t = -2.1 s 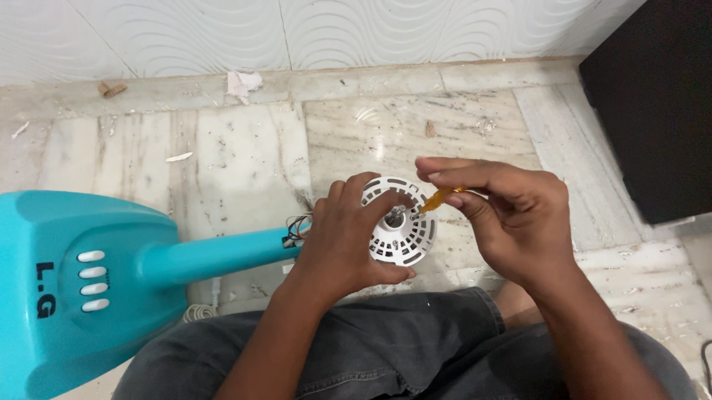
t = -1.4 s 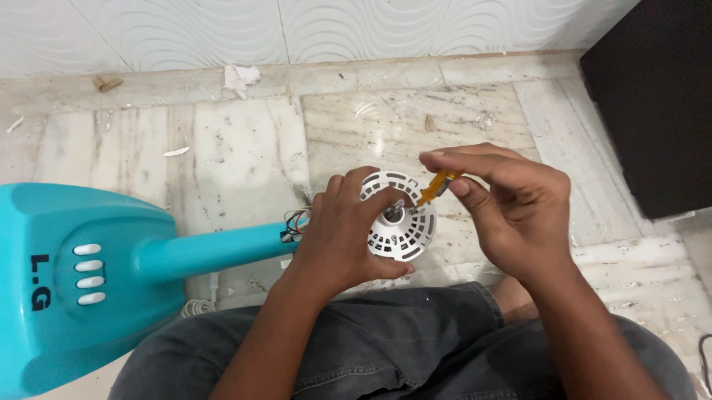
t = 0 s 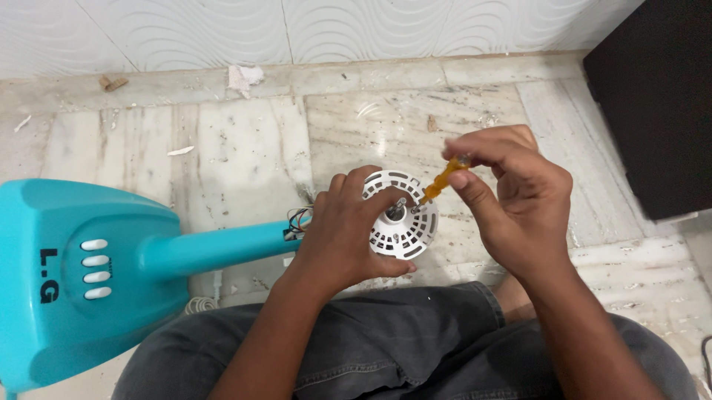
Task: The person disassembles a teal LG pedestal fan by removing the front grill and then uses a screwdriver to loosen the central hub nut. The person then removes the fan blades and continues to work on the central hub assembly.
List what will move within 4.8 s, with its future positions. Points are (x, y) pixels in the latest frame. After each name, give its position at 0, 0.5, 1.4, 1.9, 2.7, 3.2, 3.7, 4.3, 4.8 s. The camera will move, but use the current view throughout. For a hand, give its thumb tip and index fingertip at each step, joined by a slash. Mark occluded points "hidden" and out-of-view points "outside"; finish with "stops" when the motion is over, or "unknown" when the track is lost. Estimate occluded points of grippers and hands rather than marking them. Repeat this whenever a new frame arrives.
yellow-handled screwdriver: (439, 182) (443, 181) (443, 181) (444, 177) (452, 179) (444, 201) (431, 206) (423, 204) (464, 176)
right hand: (445, 179)/(449, 148) (451, 177)/(454, 146) (448, 180)/(452, 146) (455, 175)/(447, 148) (465, 160)/(470, 110) (416, 217)/(424, 205) (424, 218)/(418, 211) (424, 214)/(423, 204) (435, 182)/(433, 157)

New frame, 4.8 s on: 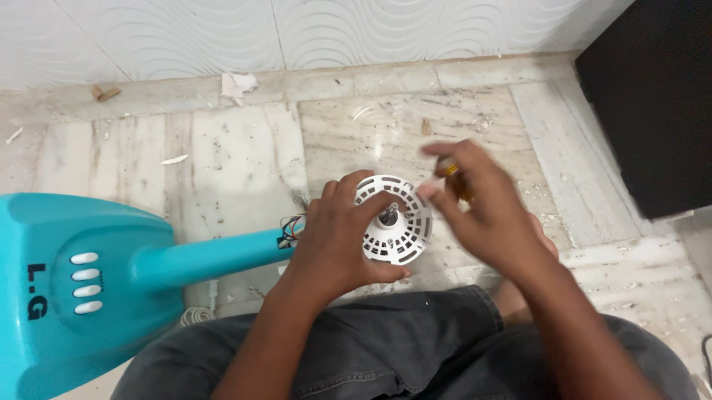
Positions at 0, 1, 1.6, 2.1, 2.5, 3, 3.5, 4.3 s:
yellow-handled screwdriver: (454, 178) (448, 181) (439, 182) (445, 182) (442, 198) (417, 204) (409, 198) (479, 167)
small metal screw: (407, 211) (408, 214) (408, 213) (410, 213) (406, 206) (404, 208) (414, 196) (430, 176)
right hand: (426, 184)/(422, 159) (432, 185)/(438, 159) (429, 191)/(436, 155) (418, 196)/(421, 172) (408, 214)/(414, 207) (412, 217)/(413, 206) (411, 214)/(420, 205) (437, 174)/(439, 172)

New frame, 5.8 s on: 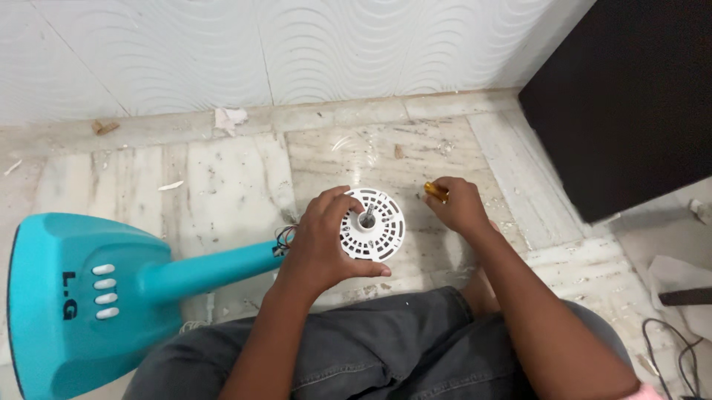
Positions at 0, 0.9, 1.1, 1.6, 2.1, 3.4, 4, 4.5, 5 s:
yellow-handled screwdriver: (435, 191) (435, 220) (451, 244) (407, 195) (405, 203) (390, 213) (384, 224) stops
left hand: (387, 277)/(358, 211) (369, 258)/(344, 213) (366, 253)/(341, 207) (377, 265)/(352, 222) (376, 264)/(347, 238) (377, 269)/(362, 239) stops
right hand: (425, 201)/(432, 190) (420, 217)/(435, 203) (431, 248)/(453, 230) (392, 206)/(407, 186) (391, 219)/(402, 197) (372, 228)/(394, 214) (380, 233)/(364, 195) (385, 225)/(385, 197) (386, 225)/(385, 202)

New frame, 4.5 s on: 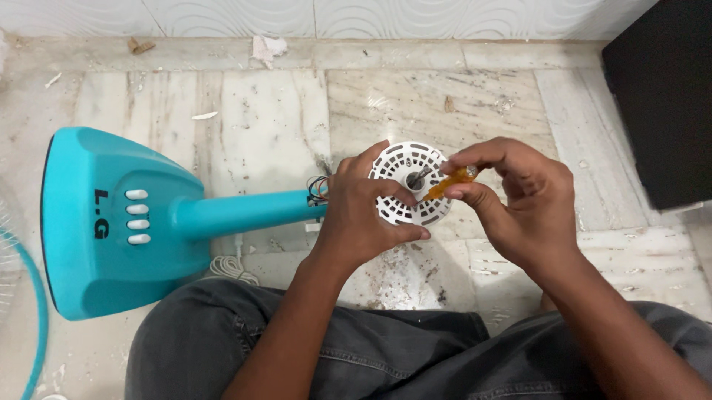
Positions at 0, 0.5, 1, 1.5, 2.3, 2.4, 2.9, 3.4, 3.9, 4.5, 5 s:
right hand: (447, 192)/(451, 161) (447, 193)/(451, 166) (445, 192)/(445, 164) (446, 194)/(448, 164) (464, 172)/(455, 141) (455, 185)/(447, 154) (458, 182)/(443, 152) (456, 186)/(445, 151) (456, 179)/(446, 152) (451, 183)/(447, 138) (456, 178)/(449, 135)

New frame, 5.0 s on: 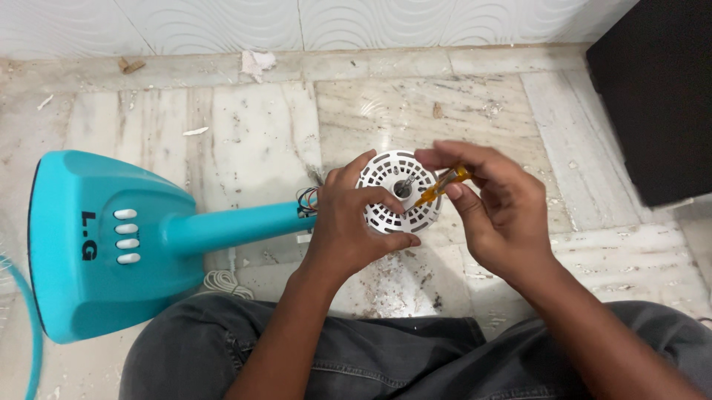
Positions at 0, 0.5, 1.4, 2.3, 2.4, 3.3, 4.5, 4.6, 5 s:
yellow-handled screwdriver: (438, 187) (438, 184) (445, 183) (426, 210) (423, 209) (446, 185) (437, 191) stops
left hand: (413, 248)/(397, 218) (412, 247)/(397, 217) (413, 247)/(396, 218) (408, 229)/(378, 185) (406, 229)/(379, 184) (413, 249)/(402, 213) stops
right hand: (442, 187)/(432, 146) (427, 197)/(430, 160) (454, 171)/(455, 128) (401, 217)/(409, 211) (404, 218)/(411, 212) (441, 185)/(445, 162) (433, 199)/(437, 171) (436, 197)/(432, 169) (444, 192)/(444, 153)

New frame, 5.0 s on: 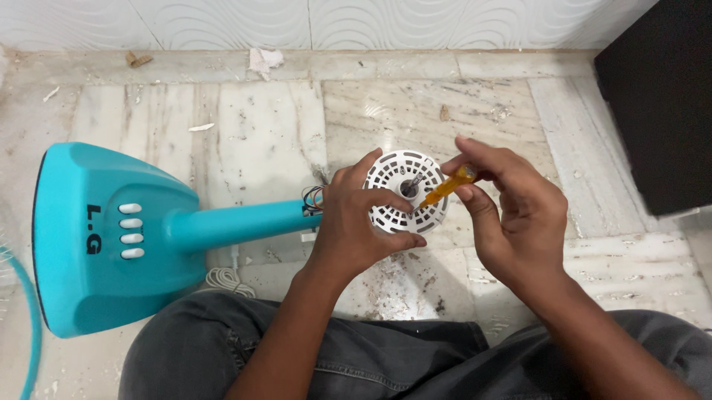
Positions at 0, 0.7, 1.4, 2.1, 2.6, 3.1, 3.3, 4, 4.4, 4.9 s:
yellow-handled screwdriver: (445, 188) (444, 189) (475, 179) (424, 205) (461, 176) (502, 151) (495, 157) (489, 153) (483, 148) (430, 178)
small metal screw: (413, 212) (412, 212) (408, 211) (407, 208) (430, 183) (481, 155) hidden hidden hidden hidden
left hand: (419, 248)/(407, 213) (418, 248)/(406, 212) (418, 244)/(391, 214) (409, 232)/(386, 197) (418, 242)/(387, 197) (405, 249)/(374, 191) (400, 250)/(377, 184) (396, 245)/(383, 189) (387, 245)/(379, 192) (387, 249)/(383, 199)
right hand: (452, 191)/(453, 152) (441, 197)/(441, 161) (442, 188)/(444, 171) (414, 210)/(419, 203) (444, 182)/(443, 184) (482, 153)/(490, 162) (483, 162)/(484, 169) (485, 144)/(491, 159) (484, 138)/(490, 121) (424, 185)/(440, 162)

